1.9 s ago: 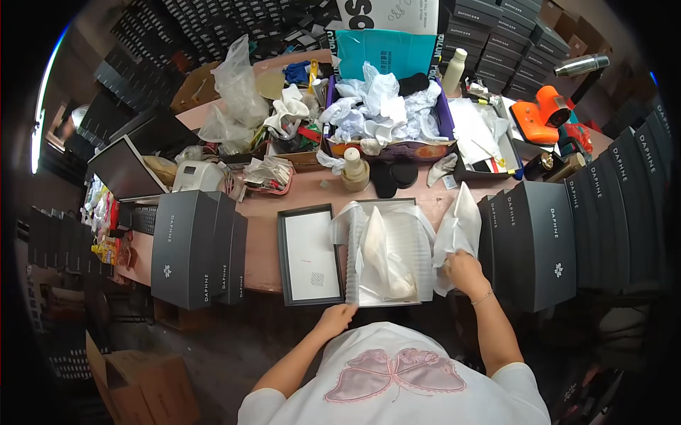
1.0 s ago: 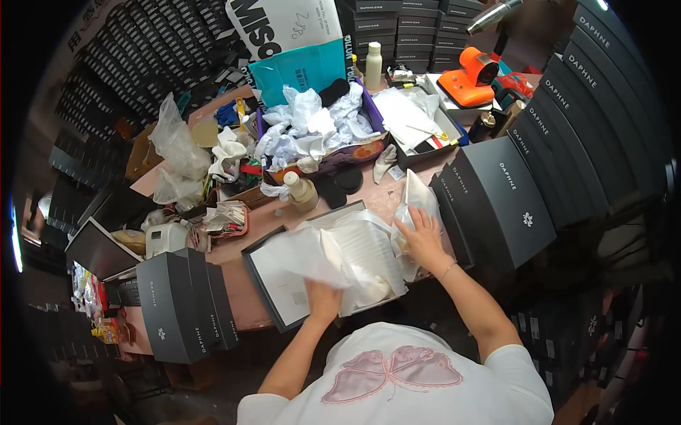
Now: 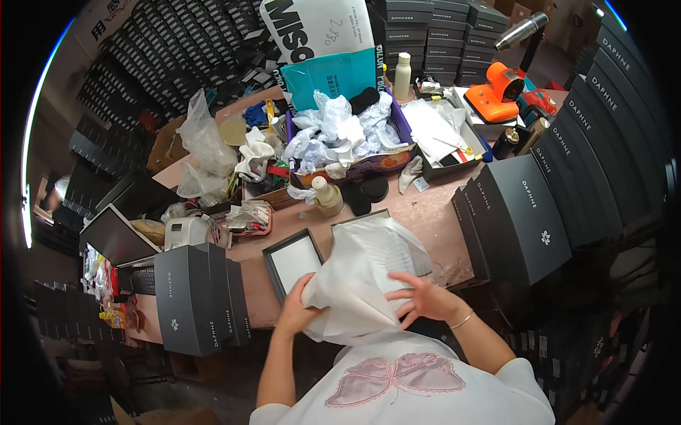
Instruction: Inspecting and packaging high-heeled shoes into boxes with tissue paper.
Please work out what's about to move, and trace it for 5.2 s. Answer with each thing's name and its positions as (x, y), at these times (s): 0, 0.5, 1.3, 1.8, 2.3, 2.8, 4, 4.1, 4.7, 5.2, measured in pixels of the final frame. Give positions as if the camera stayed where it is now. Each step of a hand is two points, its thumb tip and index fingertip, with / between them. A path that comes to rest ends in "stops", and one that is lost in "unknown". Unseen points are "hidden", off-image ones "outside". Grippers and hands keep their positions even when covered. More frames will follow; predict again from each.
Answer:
dark grey DAPHNE shoebox lid: (293, 262) (293, 262) (293, 262) (294, 278) (276, 277) (356, 267) (549, 200) stops
dark grey shoebox base: (375, 250) (375, 250) (375, 250) (375, 250) (375, 250) (358, 273) (527, 209) stops
cream high-heeled shoe in white bag: (351, 292) (375, 248) (374, 257) (369, 259) hidden hidden hidden hidden hidden hidden
ribbed white foam sheet: (404, 252) (405, 270) (421, 269) (401, 274) (353, 267) hidden hidden hidden hidden hidden
dark grey DAPHNE shoebox lid: (179, 301) (179, 301) (179, 301) (179, 301) (179, 301) (179, 301) (187, 310) (222, 294) (378, 270) (304, 303)
dark grey shoebox base: (204, 297) (204, 297) (204, 297) (204, 297) (204, 297) (204, 297) (218, 299) (235, 301) (382, 274) (377, 273)
left hand: (329, 306)/(315, 273) (387, 261)/(376, 252) (382, 260)/(363, 251) (329, 295)/(322, 290) (283, 325)/(290, 325) (333, 291)/(335, 292) (180, 315)/(178, 314) (215, 315)/(213, 306) (352, 282)/(357, 283) (258, 295)/(263, 287)
right hand: (416, 283)/(389, 277) (398, 277)/(401, 259) (454, 238)/(446, 241) (378, 260)/(386, 225) (355, 295)/(351, 256) (371, 259)/(382, 245) (398, 307)/(387, 286) (362, 309)/(355, 295) (409, 263)/(411, 269) (386, 287)/(393, 263)

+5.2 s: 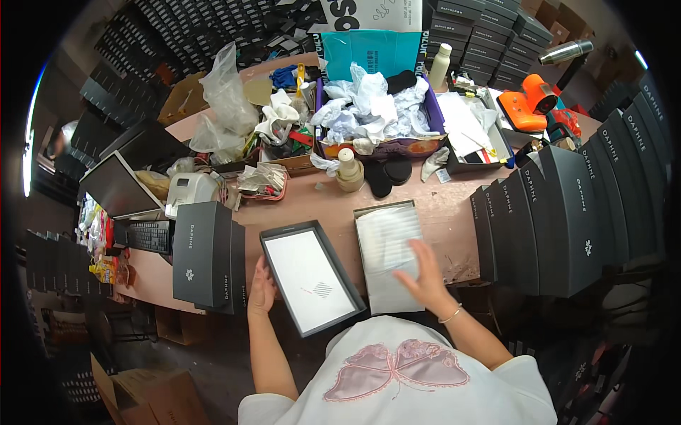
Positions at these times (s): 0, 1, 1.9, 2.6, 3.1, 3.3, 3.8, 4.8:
ribbed white foam sheet: (389, 253) (345, 268) (338, 267) (338, 267) (338, 267) (331, 262) (338, 244) (341, 242)
white tissue paper sheet: hidden (407, 256) (407, 256) (402, 244) (438, 253) (443, 265) (432, 230) (429, 232)
cream satin high-heeled shoe with bow: hidden (374, 244) (376, 248) (463, 232) stops
white translucent shoe bag: hidden (377, 250) (380, 247) (466, 234) stops
small white and blue desiccant packet: hidden (391, 257) (361, 282) (378, 285) (381, 267) (382, 259) stops
left hand: (263, 263)/(267, 255) (373, 289)/(364, 268) (352, 278)/(362, 268) (376, 285)/(375, 273) (387, 277)/(372, 256) (375, 285)/(357, 263) (359, 264)/(355, 263) (383, 284)/(380, 270)
right hand: (402, 273)/(412, 250) (396, 257)/(389, 242) (383, 285)/(390, 277) (408, 261)/(410, 250) (460, 254)/(459, 251) (438, 290)/(435, 287) (416, 247)/(422, 235) (395, 239)/(388, 219)

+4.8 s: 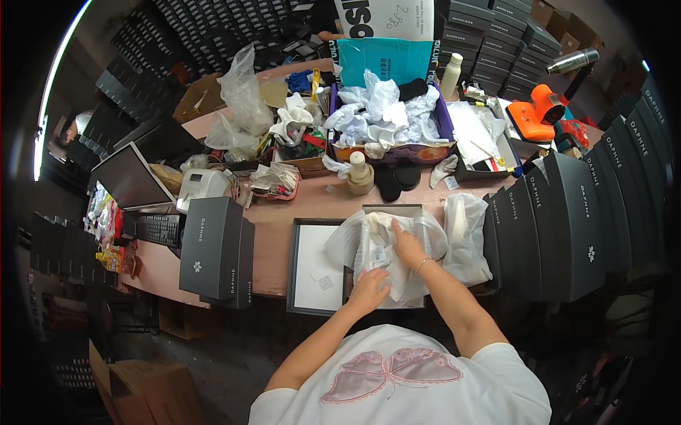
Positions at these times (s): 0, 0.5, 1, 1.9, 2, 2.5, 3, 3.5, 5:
cream satin high-heeled shoe with bow: (389, 253) (402, 255) (391, 245) (471, 212) (435, 237) (384, 289) (358, 282) (363, 288) (363, 290)
white translucent shoe bag: (387, 253) (402, 255) (381, 234) (366, 240) (361, 231) stops
clear plastic toe support: hidden hidden hidden hidden (458, 266) (385, 268) hidden hidden hidden
crumpled paper stuffing wad: hidden hidden hidden hidden (457, 271) (383, 270) (354, 266) (356, 274) hidden
left hand: (387, 285)/(386, 272) (385, 240)/(404, 241) (337, 234)/(358, 227) (402, 263)/(400, 268) (386, 244)/(397, 253) (383, 294)/(385, 279) (359, 292)/(351, 275) (360, 294)/(348, 273) (353, 283)/(353, 279)
right hand: (401, 242)/(396, 222) (414, 240)/(415, 230) (400, 290)/(398, 263) (474, 272)/(481, 251) (465, 278)/(466, 263) (397, 276)/(396, 266) (390, 267)/(393, 258) (365, 283)/(366, 266) (380, 277)/(380, 274)

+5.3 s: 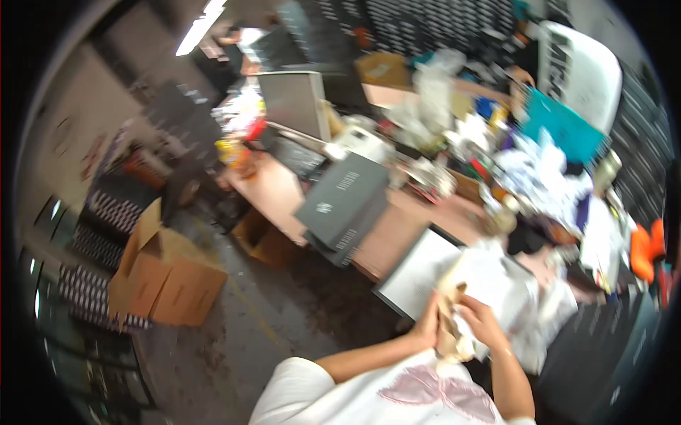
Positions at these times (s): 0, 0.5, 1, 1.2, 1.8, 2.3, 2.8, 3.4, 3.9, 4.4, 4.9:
cream satin high-heeled shoe with bow: (450, 313) (461, 324) (488, 314) (494, 312) (486, 314) (473, 314) (487, 316) (475, 302) (506, 320) (525, 332) (541, 305)
clear plastic toe support: hidden hidden hidden hidden hidden hidden hidden hidden (481, 314) (502, 312) hidden
crumpled paper stuffing wad: hidden hidden hidden hidden hidden (491, 289) (464, 309) (455, 300) (477, 311) hidden hidden
white foam toe insert: hidden (484, 303) (484, 303) (484, 303) (485, 302) (452, 304) hidden hidden hidden hidden hidden
left hand: (433, 293)/(453, 297) (446, 273)/(452, 276) (460, 265)/(465, 261) (458, 275)/(465, 275) (443, 295)/(460, 305) (446, 303)/(450, 311) (461, 308)/(465, 307) (446, 294)/(455, 306) (477, 306)/(482, 313) (493, 312)/(494, 316) (498, 345)/(502, 305)
right hand: (462, 307)/(466, 293) (424, 304)/(434, 289) (436, 290)/(446, 279) (437, 313)/(444, 294) (480, 318)/(482, 314) (480, 308)/(485, 299) (470, 310)/(479, 296) (491, 278)/(496, 271) (478, 325)/(491, 316) (501, 322)/(524, 304) (530, 341)/(531, 336)

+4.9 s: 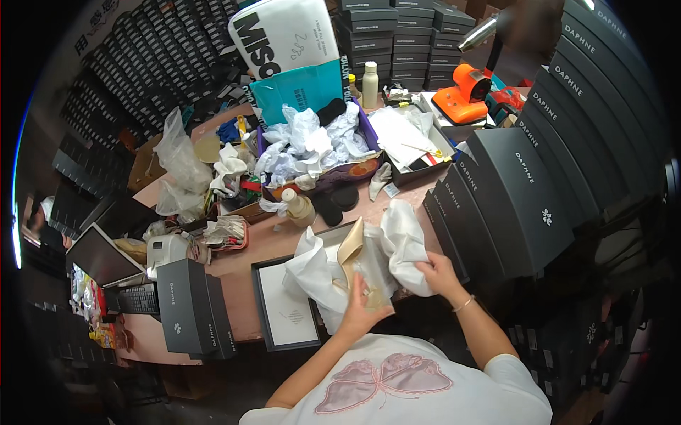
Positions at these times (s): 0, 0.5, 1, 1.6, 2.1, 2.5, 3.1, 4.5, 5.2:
cream satin high-heeled shoe with bow: (405, 246) (325, 257) (350, 277) (334, 327) (325, 325) (332, 318) (326, 319) (326, 327) (318, 321)
cream satin high-heeled shoe with bow: (355, 263) (341, 261) stops
white translucent shoe bag: (405, 246) (322, 295) (274, 290) (266, 271) stops
crumpled paper stuffing wad: hidden hidden hidden (352, 308) (313, 313) (321, 307) (347, 262) hidden hidden
white foam toe insert: hidden hidden hidden hidden hidden hidden (318, 305) (359, 261) (356, 264)
left hand: (385, 300)/(357, 271) (296, 289)/(310, 279) (220, 302)/(238, 288) (319, 283)/(341, 287) (296, 312)/(323, 302) (304, 308)/(332, 300) (299, 309)/(326, 302) (285, 289)/(293, 288) (280, 297)/(309, 286)
right hand: (415, 266)/(413, 262) (330, 317)/(319, 306) (354, 286)/(358, 265) (367, 307)/(358, 286) (318, 315)/(313, 306) (332, 318)/(324, 300) (342, 276)/(343, 265) (284, 323)/(293, 314) (358, 282)/(360, 275)

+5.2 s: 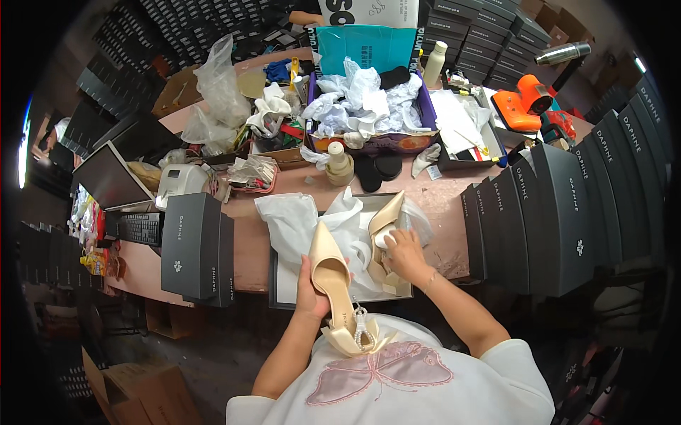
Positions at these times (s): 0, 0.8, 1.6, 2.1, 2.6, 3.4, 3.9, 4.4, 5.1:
cream satin high-heeled shoe with bow: (336, 289) (355, 290) (342, 293) (328, 290) (335, 284) (422, 266) (434, 244) (446, 233) (414, 249)
cream satin high-heeled shoe with bow: (384, 236) (384, 236) (384, 236) (384, 236) (384, 236) (384, 236) (385, 234) (399, 221) (374, 246)
crumpled paper stuffing wad: hidden hidden (328, 273) (319, 275) (327, 266) (419, 238) (441, 229) hidden hidden
white foam toe insert: (384, 238) (345, 276) hidden hidden hidden hidden hidden hidden hidden
left hand: (301, 256)/(333, 250) (323, 271)/(348, 264) (316, 276)/(339, 268) (317, 280)/(340, 284) (318, 272)/(340, 270) (396, 259)/(403, 259) (372, 257)/(377, 251) (382, 248)/(390, 240) (367, 275)/(372, 266)
right hand: (382, 257)/(384, 250) (350, 293)/(350, 286) (337, 279)/(335, 269) (357, 267)/(348, 252) (361, 272)/(362, 258) (423, 241)/(423, 233) (440, 260)/(439, 240) (443, 263)/(437, 251) (410, 281)/(402, 272)

